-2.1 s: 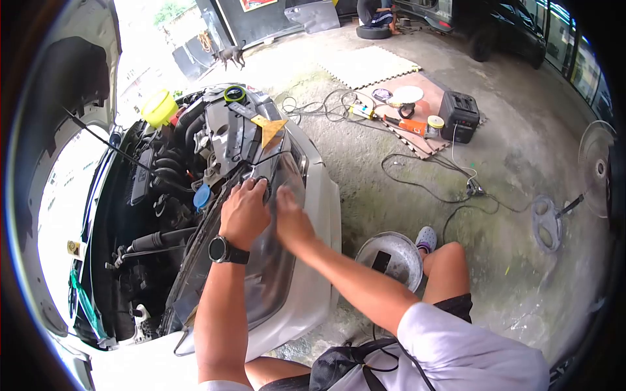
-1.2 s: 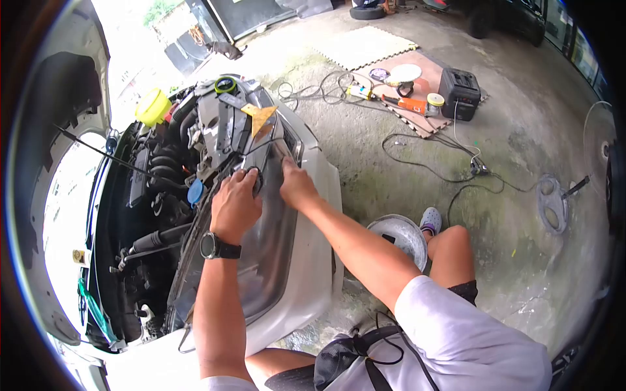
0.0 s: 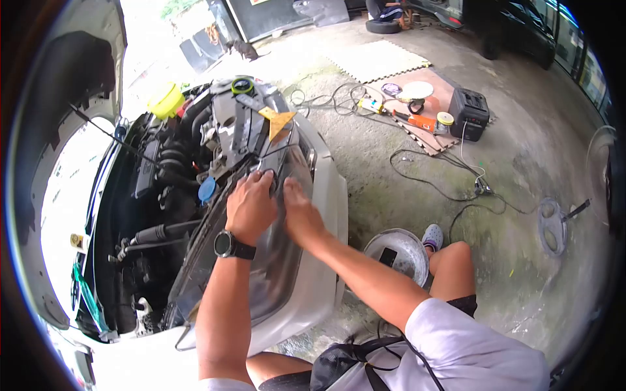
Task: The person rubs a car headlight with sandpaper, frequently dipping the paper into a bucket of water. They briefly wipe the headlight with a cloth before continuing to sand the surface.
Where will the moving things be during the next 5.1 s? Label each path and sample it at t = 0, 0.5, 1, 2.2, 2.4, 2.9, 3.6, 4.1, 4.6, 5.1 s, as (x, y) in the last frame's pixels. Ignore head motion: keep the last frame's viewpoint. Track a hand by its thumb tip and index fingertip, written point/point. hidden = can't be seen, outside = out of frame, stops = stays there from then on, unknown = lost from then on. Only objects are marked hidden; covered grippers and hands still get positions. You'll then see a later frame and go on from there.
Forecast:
right hand: (295, 199)/(294, 173) (290, 188)/(295, 162) (317, 179)/(312, 163) (306, 198)/(304, 175) (305, 208)/(304, 186) (305, 204)/(305, 182) (306, 224)/(302, 199) (309, 196)/(304, 171) (308, 213)/(301, 187) (308, 210)/(300, 185)

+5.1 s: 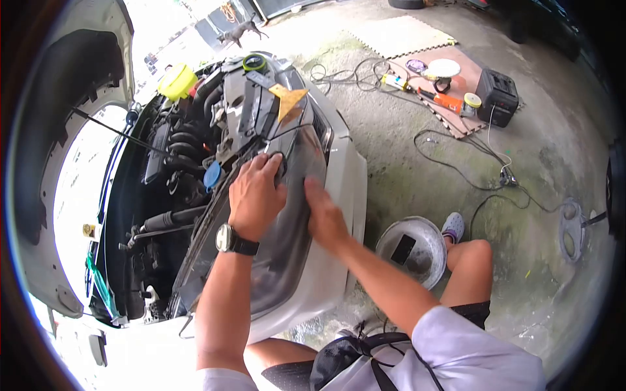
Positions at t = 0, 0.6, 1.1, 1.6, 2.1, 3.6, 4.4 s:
right hand: (320, 197)/(312, 170) (320, 192)/(314, 165) (319, 191)/(311, 161) (321, 181)/(318, 154) (316, 194)/(311, 168) (317, 202)/(310, 172) (315, 196)/(309, 169)

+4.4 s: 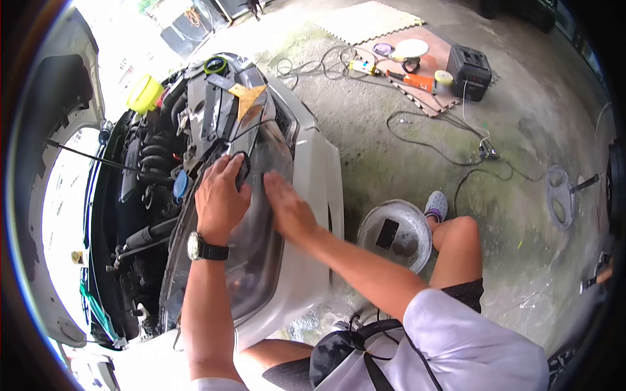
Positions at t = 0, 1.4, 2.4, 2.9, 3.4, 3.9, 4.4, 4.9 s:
dark grey and green cloth: (242, 167) (239, 167) (243, 167) (243, 168) (236, 164) (227, 159) (238, 168) (238, 167)
left hand: (239, 182)/(238, 153) (239, 183)/(238, 154) (241, 183)/(239, 154) (240, 182)/(238, 154) (236, 176)/(233, 150) (230, 167)/(222, 150) (237, 176)/(232, 155) (237, 176)/(234, 156)
right hand: (283, 193)/(274, 165) (280, 184)/(272, 154) (279, 168)/(274, 141) (275, 184)/(266, 159) (273, 170)/(269, 146) (267, 187)/(261, 163) (271, 190)/(261, 163) (283, 180)/(276, 150)

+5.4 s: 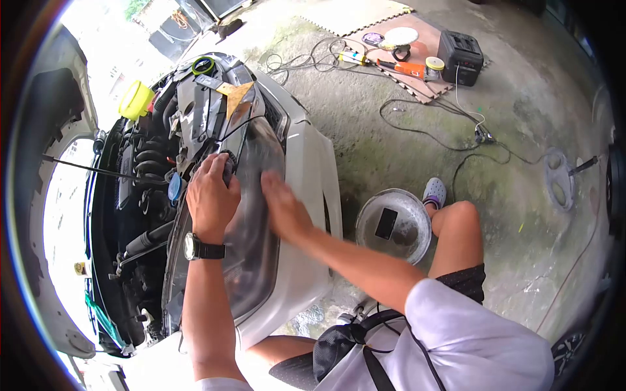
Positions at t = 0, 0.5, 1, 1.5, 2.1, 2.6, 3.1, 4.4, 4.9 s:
black sandpaper piece: hidden hidden hidden hidden (306, 152) (300, 234) hidden (268, 177) hidden
left hand: (228, 174)/(222, 155) (229, 174)/(224, 153) (228, 175)/(225, 153) (228, 174)/(225, 151) (260, 174)/(237, 148) (299, 227)/(291, 218) (269, 210)/(263, 199) (275, 179)/(266, 168) (274, 192)/(264, 182)
right hand: (280, 196)/(269, 168) (281, 208)/(269, 179) (278, 189)/(271, 161) (279, 186)/(274, 158) (318, 162)/(309, 141) (355, 218)/(349, 213) (417, 142)/(409, 140) (413, 139)/(405, 138) (410, 139)/(402, 138)

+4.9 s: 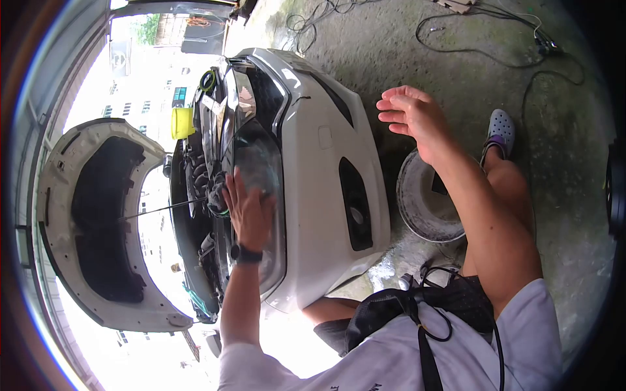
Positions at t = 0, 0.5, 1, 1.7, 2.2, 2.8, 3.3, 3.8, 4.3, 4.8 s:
dark grey and green cloth: (217, 195) (217, 195) (217, 195) (217, 195) (217, 195) (217, 195) (217, 195) (217, 195) (217, 195) (297, 165)
left hand: (271, 193)/(259, 187) (271, 204)/(257, 197) (270, 189)/(258, 184) (275, 185)/(261, 182) (275, 205)/(262, 203) (276, 201)/(265, 198) (278, 192)/(265, 190) (270, 184)/(259, 181) (302, 125)/(293, 118) (294, 179)/(285, 158)
right hand: (394, 97)/(386, 97) (389, 95)/(381, 96) (387, 95)/(379, 97) (392, 91)/(383, 93) (392, 90)/(383, 92) (393, 89)/(384, 91) (398, 88)/(389, 91) (396, 91)/(387, 93) (356, 120)/(348, 131) (395, 97)/(379, 99)

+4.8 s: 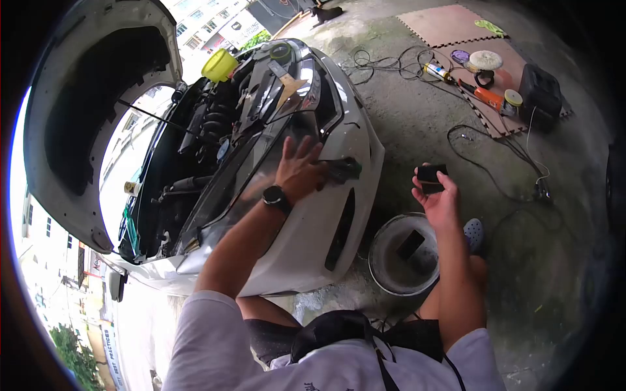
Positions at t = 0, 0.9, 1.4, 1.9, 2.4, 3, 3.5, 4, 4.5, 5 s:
black sandpaper piece: (431, 178) (425, 179) (430, 178) (443, 184) (453, 190) (452, 185) (445, 177) (440, 184) (435, 184) (410, 175)
dark grey and green cloth: (341, 171) (283, 182) (280, 209) (278, 237) (418, 252) (404, 262) (394, 268) (258, 209) (287, 161) (277, 154)
left hand: (321, 180)/(325, 159) (282, 196)/(281, 185) (312, 145)/(311, 139) (274, 247)/(270, 242) (415, 259)/(413, 252) (409, 282)/(408, 281) (401, 278)/(404, 274) (260, 213)/(265, 204) (286, 172)/(286, 150) (276, 162)/(273, 154)
right hand: (439, 170)/(426, 164) (430, 171)/(424, 167) (434, 171)/(429, 167) (452, 171)/(442, 168) (459, 187)/(459, 180) (459, 185)/(462, 175) (451, 177)/(451, 168) (445, 184)/(447, 177) (438, 186)/(434, 172) (412, 178)/(407, 165)

